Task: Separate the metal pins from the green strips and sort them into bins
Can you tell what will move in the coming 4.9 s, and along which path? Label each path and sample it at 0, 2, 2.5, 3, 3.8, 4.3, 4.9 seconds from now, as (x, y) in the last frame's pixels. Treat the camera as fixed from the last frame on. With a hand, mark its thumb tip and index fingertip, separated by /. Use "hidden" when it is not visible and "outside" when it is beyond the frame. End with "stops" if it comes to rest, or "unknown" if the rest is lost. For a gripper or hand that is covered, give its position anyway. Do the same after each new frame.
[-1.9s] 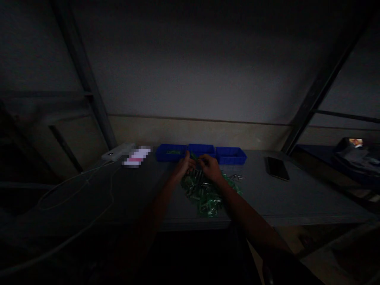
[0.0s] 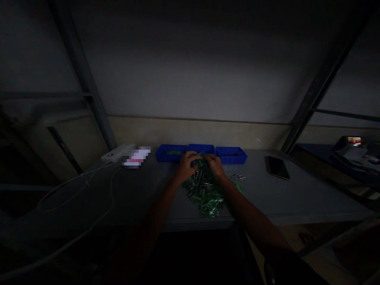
right hand: (204, 154)/(203, 160) (200, 162)/(198, 160) (200, 162)/(197, 162) (207, 158)/(207, 160) (202, 155)/(203, 156) (201, 163)/(196, 161) (198, 158)/(198, 162)

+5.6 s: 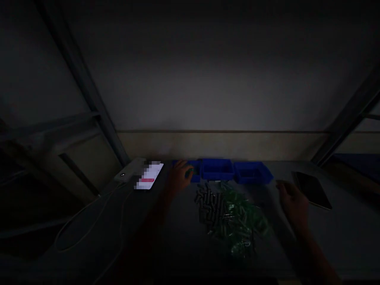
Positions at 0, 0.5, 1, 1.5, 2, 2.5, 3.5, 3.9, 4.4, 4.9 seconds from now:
small green plastic strip: hidden hidden hidden hidden hidden (224, 183) (228, 185) (218, 194) (217, 194) (187, 171)
left hand: (191, 171)/(193, 168) (192, 177)/(192, 170) (198, 181)/(199, 175) (214, 207)/(214, 193) (209, 194)/(212, 193) (205, 191)/(209, 188) (210, 193)/(213, 195) (211, 191)/(211, 193) (212, 202)/(220, 202) (185, 175)/(183, 173)
right hand: (279, 184)/(276, 183) (304, 195)/(319, 196) (303, 198)/(320, 197) (305, 199)/(325, 196) (237, 182)/(235, 177) (228, 182)/(226, 183) (228, 187)/(229, 185) (224, 202)/(217, 200) (223, 192)/(218, 193) (220, 199)/(216, 190)

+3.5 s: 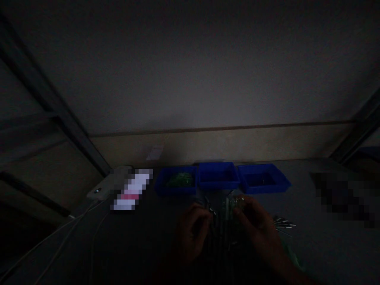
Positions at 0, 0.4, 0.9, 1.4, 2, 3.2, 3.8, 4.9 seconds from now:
small green plastic strip: (234, 205) (220, 219) (220, 221) (177, 188) hidden hidden hidden hidden
small green plastic strip: hidden hidden hidden hidden hidden (221, 213) (224, 214) (225, 230)
left hand: (210, 218)/(214, 221) (210, 216)/(212, 215) (213, 235)/(224, 236) (174, 194)/(172, 190) (167, 184)/(162, 173) (222, 219)/(222, 219) (218, 215)/(219, 224) (218, 220)/(219, 224)
right hand: (234, 210)/(235, 203) (231, 234)/(220, 231) (228, 220)/(221, 217) (224, 230)/(218, 212) (226, 225)/(219, 221) (228, 215)/(226, 211) (231, 213)/(233, 222) (230, 225)/(233, 240)

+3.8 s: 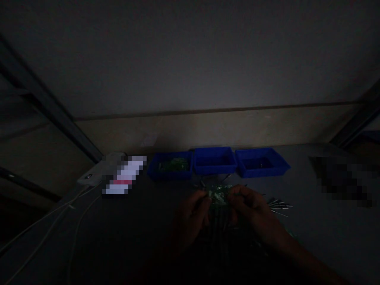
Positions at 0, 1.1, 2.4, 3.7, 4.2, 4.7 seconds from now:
small green plastic strip: (218, 196) (219, 211) (213, 218) (180, 163) hidden hidden
small green plastic strip: hidden hidden hidden hidden (247, 198) (223, 179)
left hand: (212, 197)/(213, 206) (212, 202)/(214, 206) (210, 208)/(211, 214) (175, 159)/(179, 158) (251, 204)/(245, 193) (223, 173)/(220, 174)
right hand: (226, 194)/(228, 203) (224, 205)/(227, 220) (219, 210)/(215, 215) (257, 173)/(250, 174) (265, 169)/(257, 170) (251, 172)/(245, 172)

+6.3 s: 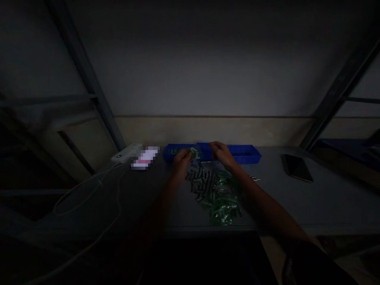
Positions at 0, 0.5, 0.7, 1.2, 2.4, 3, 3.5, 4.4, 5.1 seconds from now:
small green plastic strip: (195, 154) (207, 155) (206, 156) (201, 157) (204, 159) (205, 156) (203, 158) (199, 157) (207, 154)
left hand: (193, 152)/(193, 151) (201, 161)/(203, 162) (202, 156)/(202, 160) (199, 153)/(198, 160) (202, 156)/(201, 156) (197, 159)/(200, 158) (202, 157)/(200, 157) (199, 154)/(198, 157) (202, 161)/(202, 158)
right hand: (209, 143)/(206, 147) (211, 154)/(213, 148) (209, 155)/(209, 154) (208, 159)/(206, 160) (211, 157)/(208, 157) (209, 156)/(210, 148) (212, 159)/(206, 160) (208, 164)/(201, 163) (210, 152)/(212, 162)

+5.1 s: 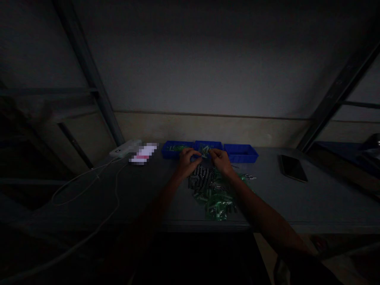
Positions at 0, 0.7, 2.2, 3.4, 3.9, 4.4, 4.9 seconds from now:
small green plastic strip: (205, 151) (186, 146) hidden hidden hidden hidden hidden
left hand: (200, 158)/(200, 155) (184, 145)/(182, 144) (203, 163)/(205, 157) (203, 162)/(204, 163) (198, 157)/(198, 161) stops
right hand: (208, 150)/(209, 159) (209, 158)/(203, 153) (243, 202)/(241, 204) (207, 155)/(205, 156) (204, 157)/(205, 165) (205, 158)/(204, 158) (204, 157)/(204, 160)

